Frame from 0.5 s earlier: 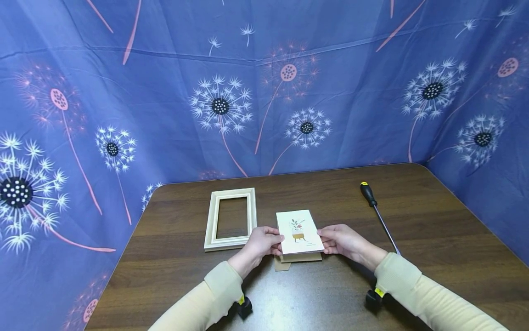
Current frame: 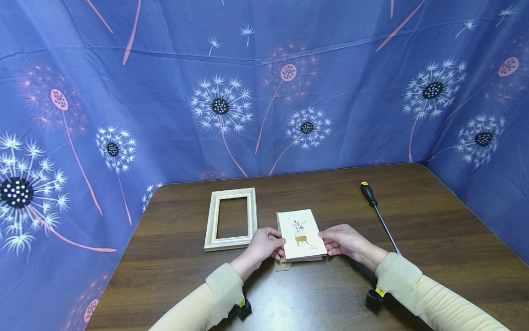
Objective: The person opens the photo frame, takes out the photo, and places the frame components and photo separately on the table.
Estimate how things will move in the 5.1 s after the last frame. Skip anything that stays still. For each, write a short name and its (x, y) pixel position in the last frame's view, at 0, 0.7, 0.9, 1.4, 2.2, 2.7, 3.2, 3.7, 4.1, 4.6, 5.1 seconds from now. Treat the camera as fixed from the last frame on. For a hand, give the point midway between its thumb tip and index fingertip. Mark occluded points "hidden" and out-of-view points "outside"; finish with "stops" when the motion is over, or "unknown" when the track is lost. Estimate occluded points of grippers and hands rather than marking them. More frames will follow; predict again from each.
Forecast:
photo card with plant illustration: (302, 234) (308, 235) (312, 234) (321, 233) (333, 231) (332, 221) (315, 208) (300, 197) (294, 193) (294, 196) (293, 201)
left hand: (290, 241) (288, 241) (287, 241) (286, 241) (286, 243) (283, 241) (287, 216) (288, 205) (285, 199) (285, 202) (283, 207)
right hand: (324, 241) (330, 240) (334, 240) (343, 238) (356, 236) (356, 225) (340, 213) (324, 204) (316, 201) (315, 202) (313, 206)

